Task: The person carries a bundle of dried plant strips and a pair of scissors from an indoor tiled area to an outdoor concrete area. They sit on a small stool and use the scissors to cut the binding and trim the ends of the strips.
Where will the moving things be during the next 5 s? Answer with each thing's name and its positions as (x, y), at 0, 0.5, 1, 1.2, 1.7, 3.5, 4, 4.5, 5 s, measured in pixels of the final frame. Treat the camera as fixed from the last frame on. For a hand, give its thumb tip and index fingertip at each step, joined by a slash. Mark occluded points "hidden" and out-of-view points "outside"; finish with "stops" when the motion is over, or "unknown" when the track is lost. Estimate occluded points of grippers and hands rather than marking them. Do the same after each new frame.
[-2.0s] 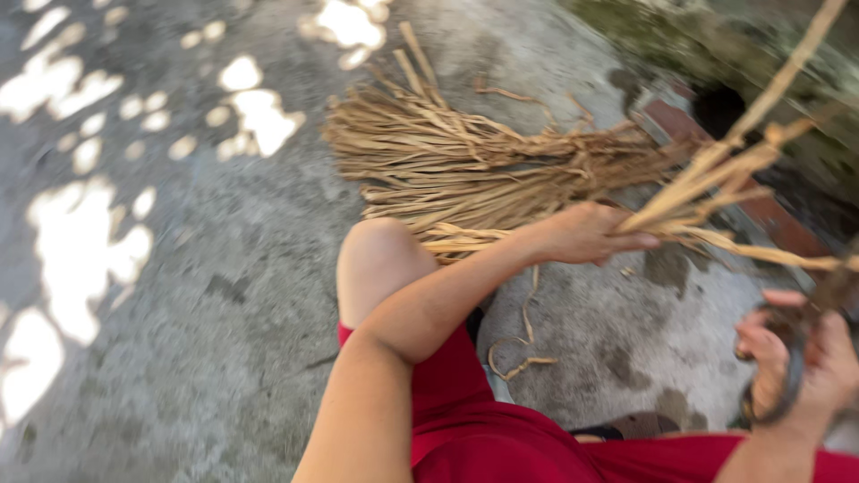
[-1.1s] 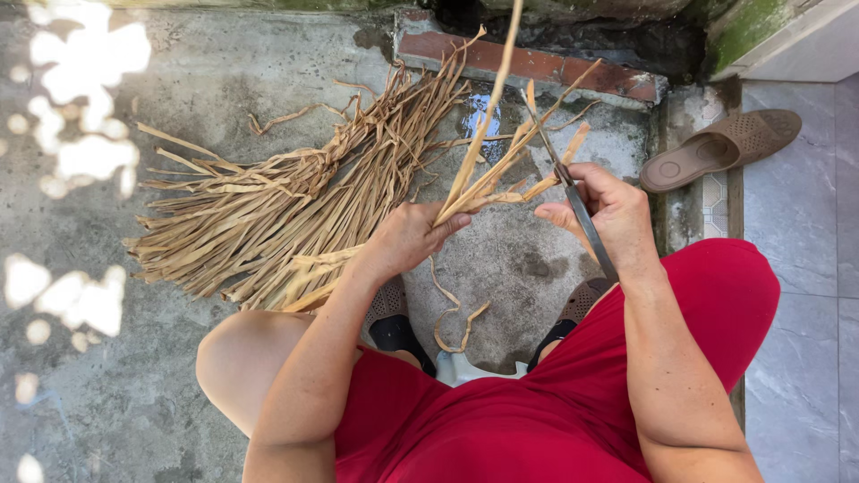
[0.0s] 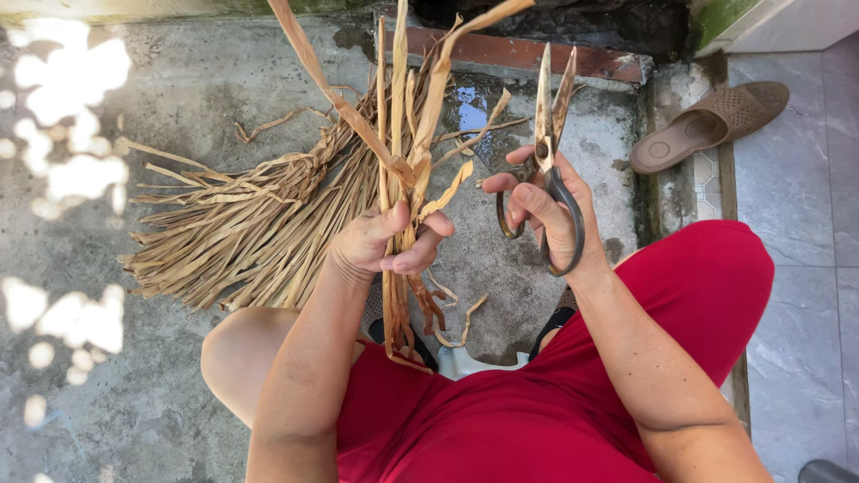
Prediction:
large metal scissors with dark handles: (545, 154) (478, 227) (492, 205) (499, 204) (512, 192) hidden hidden (613, 180) (553, 202)
thin bunch of dried plant strips: (400, 215) (403, 209) (386, 205) (384, 207) (372, 211) (381, 193) (57, 414) (197, 408) (186, 389)
left hand: (394, 206)/(443, 227) (393, 196)/(440, 227) (411, 185)/(439, 199) (413, 185)/(441, 200) (416, 189)/(439, 203) (429, 122)/(420, 117) (155, 360)/(149, 352) (291, 376)/(298, 382) (270, 327)/(262, 326)
right hand: (523, 187)/(515, 159) (460, 259)/(460, 216) (471, 243)/(475, 211) (475, 237)/(479, 203) (489, 222)/(496, 198) (508, 183)/(513, 167) unknown

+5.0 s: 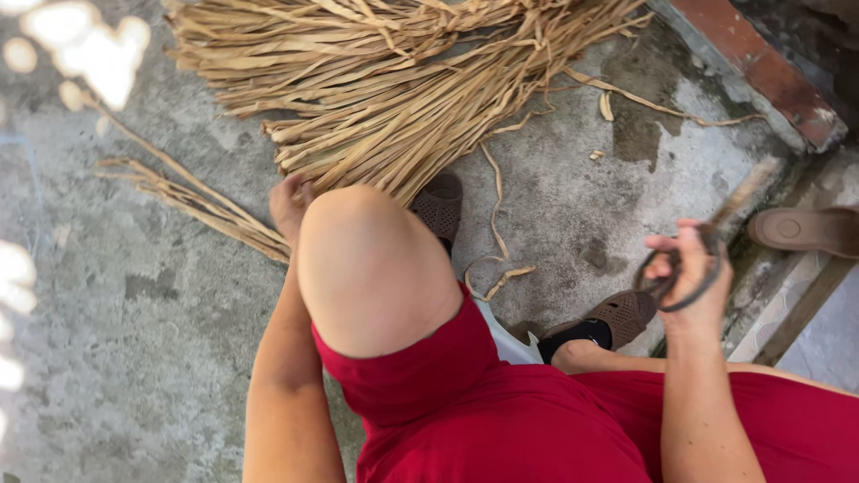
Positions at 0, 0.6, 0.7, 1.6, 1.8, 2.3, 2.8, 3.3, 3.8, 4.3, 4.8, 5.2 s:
large metal scissors with dark handles: (706, 237) (663, 235) (663, 233) (664, 217) (675, 220) (784, 241) (811, 237) outside outside outside outside (762, 253)
thick bunch of pale dried plant strips: hidden (382, 156) (383, 152) (349, 11) (365, 21) (623, 66) (646, 90) (714, 195) (711, 235) (702, 237) (671, 190) (636, 142)
left hand: (309, 183)/(300, 177) (387, 179)/(372, 156) (384, 178)/(375, 159) (350, 77)/(335, 46) outside (653, 59)/(641, 13) (663, 76)/(675, 91) (701, 267)/(676, 233) (739, 246)/(689, 264) (710, 258)/(678, 263) (700, 213)/(678, 216) (671, 155)/(660, 155)
right hand: (690, 230)/(688, 223) (645, 233)/(644, 227) (644, 231)/(643, 226) (640, 221)/(637, 211) (646, 225)/(646, 212) (745, 248)/(753, 211) (694, 259)/(768, 199) (842, 238)/outside outside (828, 255)/outside outside (696, 276)/(757, 224)

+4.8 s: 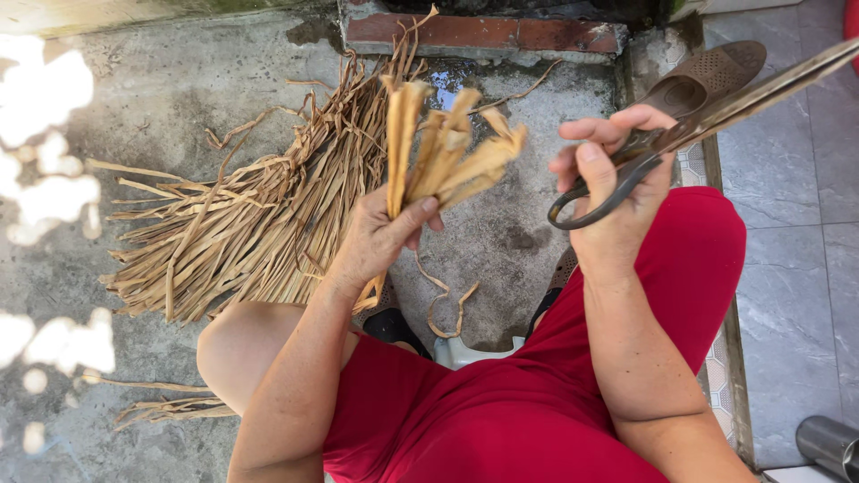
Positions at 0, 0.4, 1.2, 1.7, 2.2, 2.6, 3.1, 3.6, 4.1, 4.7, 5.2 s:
large metal scissors with dark handles: (660, 142) (506, 193) (507, 197) (506, 205) (503, 199) (544, 178) (565, 151) (520, 191) (530, 191) (526, 204) (529, 200)
thick bunch of pale dried plant strips: (409, 199) (359, 188) (367, 188) (370, 194) (380, 203) (377, 201) (412, 222) (396, 219) (391, 215) (381, 215) (397, 236)
left hand: (432, 201)/(435, 208) (381, 183)/(383, 184) (395, 193)/(395, 194) (400, 201)/(396, 202) (405, 210)/(403, 197) (408, 205)/(405, 216) (443, 227)/(444, 227) (428, 227)/(421, 218) (419, 213)/(410, 194) (414, 211)/(413, 176) (423, 234)/(413, 249)
right hand: (585, 146)/(618, 123) (478, 238)/(488, 177) (477, 232)/(497, 175) (480, 240)/(497, 194) (476, 242)/(497, 193) (497, 215)/(512, 178) (517, 179)/(534, 144) (494, 232)/(510, 182) (501, 233)/(516, 189) (498, 235)/(516, 199) (509, 248)/(518, 188)

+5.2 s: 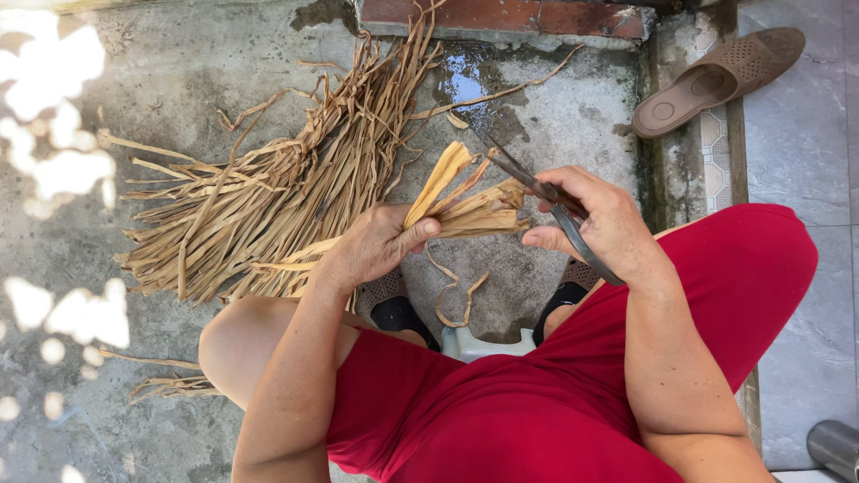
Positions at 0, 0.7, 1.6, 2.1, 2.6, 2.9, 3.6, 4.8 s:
large metal scissors with dark handles: (548, 193) (545, 185) (569, 170) (567, 152) (614, 142) (639, 131) (555, 159) (568, 180)
thick bunch of pale dried plant strips: (409, 225) (389, 207) (405, 219) (423, 224) (441, 219) (416, 216) (439, 218) (437, 224)
left hand: (437, 224)/(425, 239) (425, 194)/(418, 174) (441, 241)/(432, 211) (455, 243)/(469, 234) (469, 226)/(488, 232) (436, 215)/(463, 226) (464, 220)/(475, 227) (470, 232)/(460, 209)
right hand: (524, 242)/(537, 181) (520, 230)/(534, 177) (527, 195)/(538, 161) (526, 196)/(531, 149) (543, 169)/(574, 138) (578, 159)/(592, 126) (500, 199)/(521, 151) (533, 213)/(545, 144)

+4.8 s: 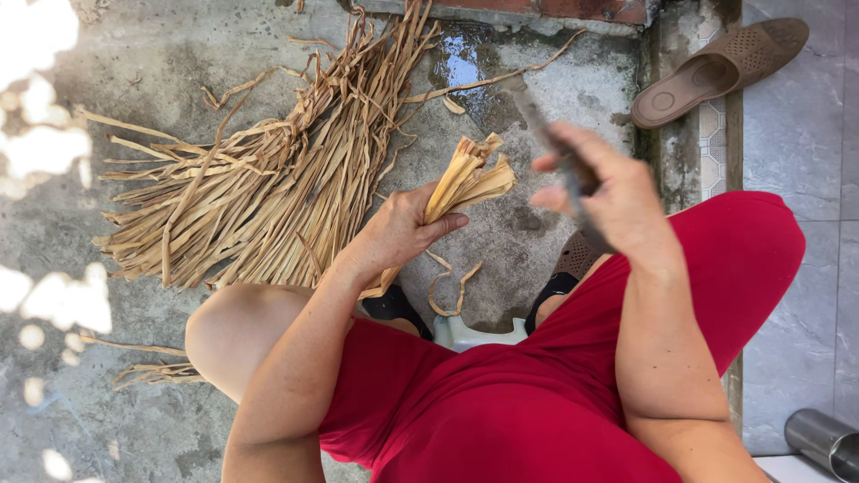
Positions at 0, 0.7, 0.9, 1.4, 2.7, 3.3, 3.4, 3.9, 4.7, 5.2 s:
large metal scissors with dark handles: (569, 168) (518, 152) (577, 126) (609, 140) (567, 130) (558, 129) (567, 126) (561, 126) (517, 157) (512, 162)
thick bunch of pale dried plant strips: (432, 212) (449, 213) (462, 198) (427, 153) (384, 130) (402, 126) (401, 129) (413, 154) (410, 157) (404, 154)
left hand: (466, 221)/(456, 196) (491, 237)/(483, 237) (493, 217)/(463, 171) (359, 106)/(374, 104) (403, 129)/(432, 131) (416, 131)/(447, 140) (415, 135)/(445, 143) (425, 155)/(420, 202) (425, 156)/(423, 131) (431, 152)/(437, 133)
right hand: (533, 202)/(546, 129) (464, 205)/(489, 137) (510, 169)/(528, 128) (550, 171)/(585, 124) (538, 179)/(545, 114) (532, 173)/(548, 120) (536, 173)/(556, 117) (535, 176)/(554, 120) (502, 202)/(524, 148) (499, 203)/(514, 156)

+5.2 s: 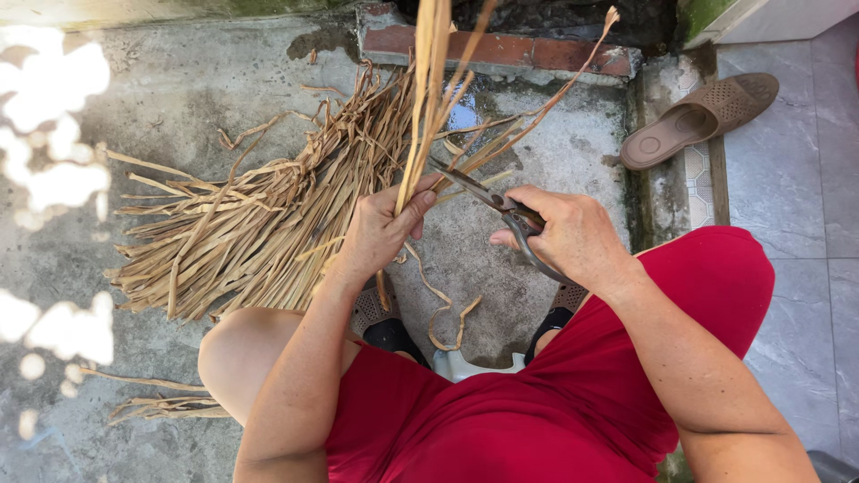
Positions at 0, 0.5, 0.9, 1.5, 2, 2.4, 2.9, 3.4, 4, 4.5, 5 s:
large metal scissors with dark handles: (506, 208) (560, 175) (549, 182) (517, 194) (516, 207) (530, 207) (566, 172) (581, 165) (643, 136) (660, 143) (638, 130)
thick bunch of pale dried plant strips: (407, 199) (369, 192) (370, 205) (410, 215) (409, 214) (401, 215) (413, 233) (405, 228) (395, 228) (376, 222) (383, 234)
left hand: (431, 198)/(437, 180) (387, 191)/(404, 178) (390, 202)/(408, 214) (431, 216)/(420, 199) (431, 221)/(420, 203) (422, 226)/(408, 226) (424, 247)/(415, 250) (410, 231)/(408, 251) (407, 236)/(402, 237) (386, 229)/(378, 231) (394, 243)/(395, 235)
right hand: (494, 245)/(508, 203) (534, 201)/(539, 175) (526, 213)/(532, 194) (493, 236)/(512, 184) (494, 246)/(509, 203) (509, 242)/(521, 208) (541, 210)/(549, 180) (550, 204)/(559, 171) (601, 170)/(615, 130) (619, 175)/(635, 153) (625, 147)/(611, 129)

